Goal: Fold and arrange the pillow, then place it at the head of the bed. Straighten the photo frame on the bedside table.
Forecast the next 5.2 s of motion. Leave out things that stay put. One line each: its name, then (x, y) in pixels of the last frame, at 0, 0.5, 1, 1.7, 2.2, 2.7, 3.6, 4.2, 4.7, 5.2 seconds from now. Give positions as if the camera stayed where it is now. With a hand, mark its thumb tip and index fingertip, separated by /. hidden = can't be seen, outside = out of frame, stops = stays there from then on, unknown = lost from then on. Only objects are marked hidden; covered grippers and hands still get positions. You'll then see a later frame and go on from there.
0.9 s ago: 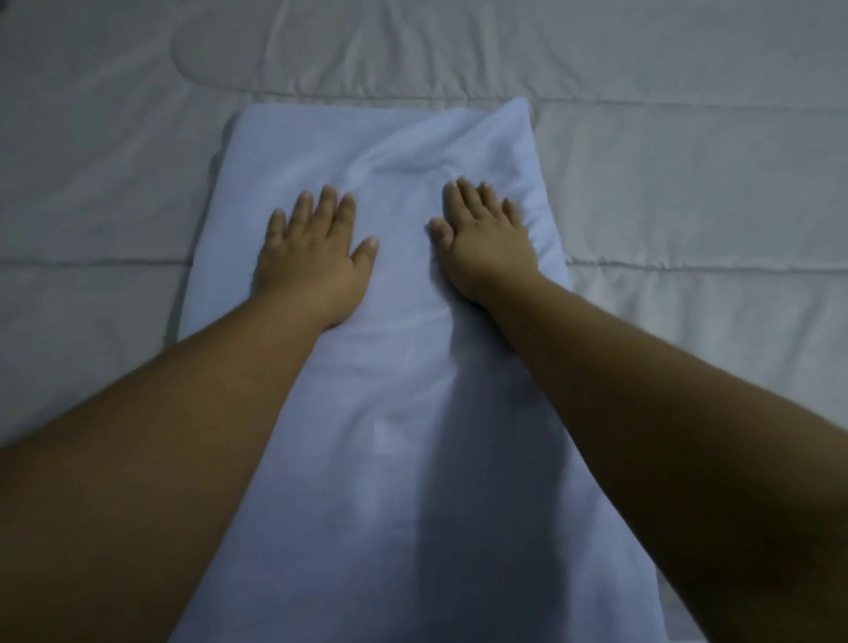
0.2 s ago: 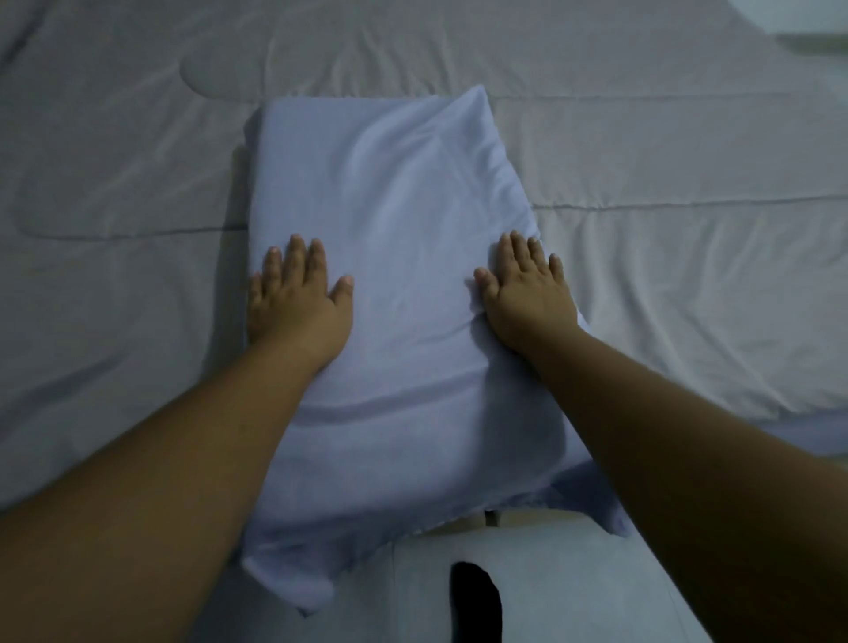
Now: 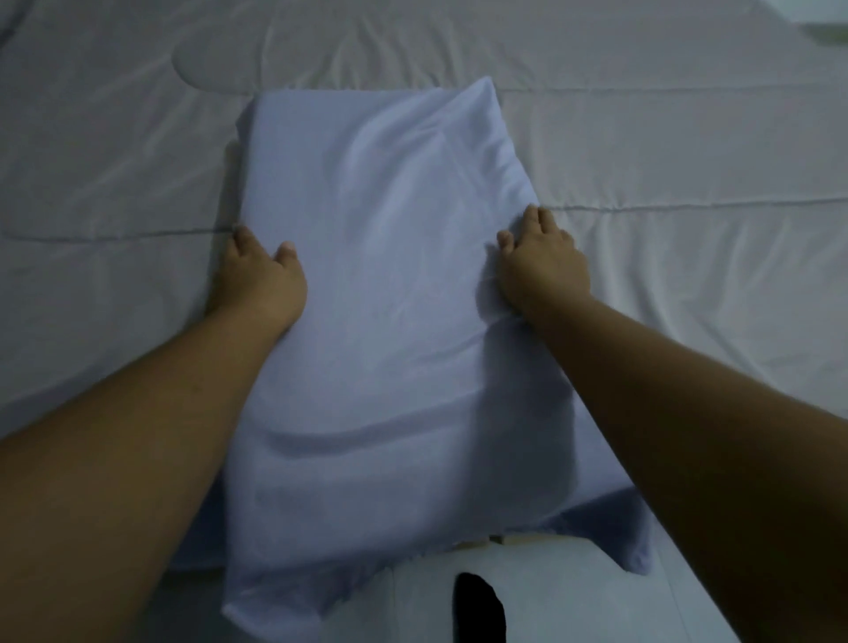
lavender pillow: (400, 305) (386, 278) (141, 232) outside outside outside outside outside hidden hidden
left hand: (284, 242)/(233, 230) (234, 153)/(223, 187) outside unknown
right hand: (506, 233)/(532, 214) (488, 145)/(496, 163) (210, 110)/(229, 134) outside outside outside outside outside outside outside

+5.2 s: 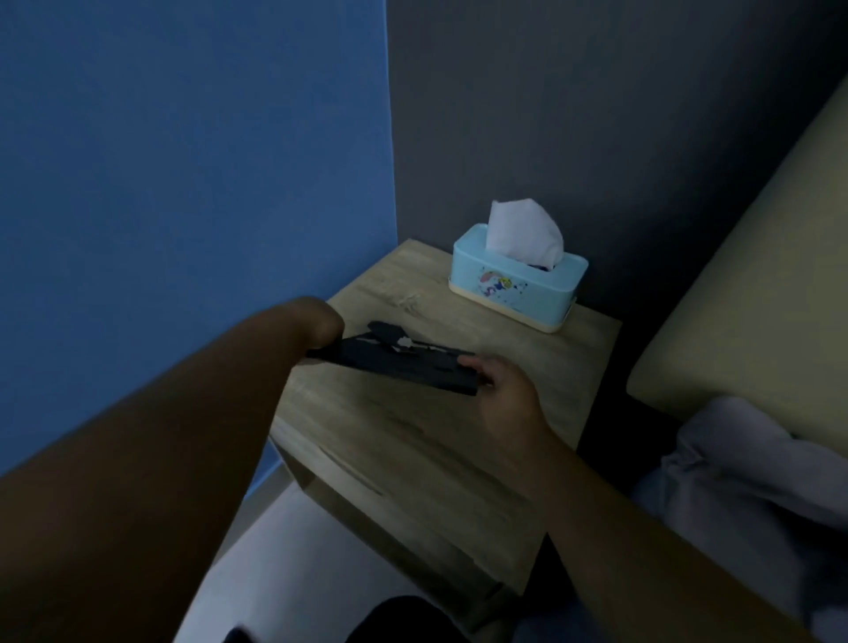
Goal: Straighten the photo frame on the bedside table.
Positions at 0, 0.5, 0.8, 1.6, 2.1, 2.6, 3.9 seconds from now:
black-backed photo frame: (398, 358) (421, 305) (423, 300) (399, 290) (394, 289) (406, 279) (447, 322)
left hand: (329, 340)/(328, 345) (363, 275)/(365, 268) (447, 325)/(434, 272) (377, 292)/(381, 269) (371, 288)/(371, 273) (395, 299)/(403, 275) (392, 261)/(392, 273)
right hand: (470, 382)/(459, 359) (478, 322)/(468, 327) (435, 331)/(435, 332) (426, 339)/(440, 302) (445, 332)/(452, 306) (364, 332)/(400, 277) (507, 306)/(494, 293)

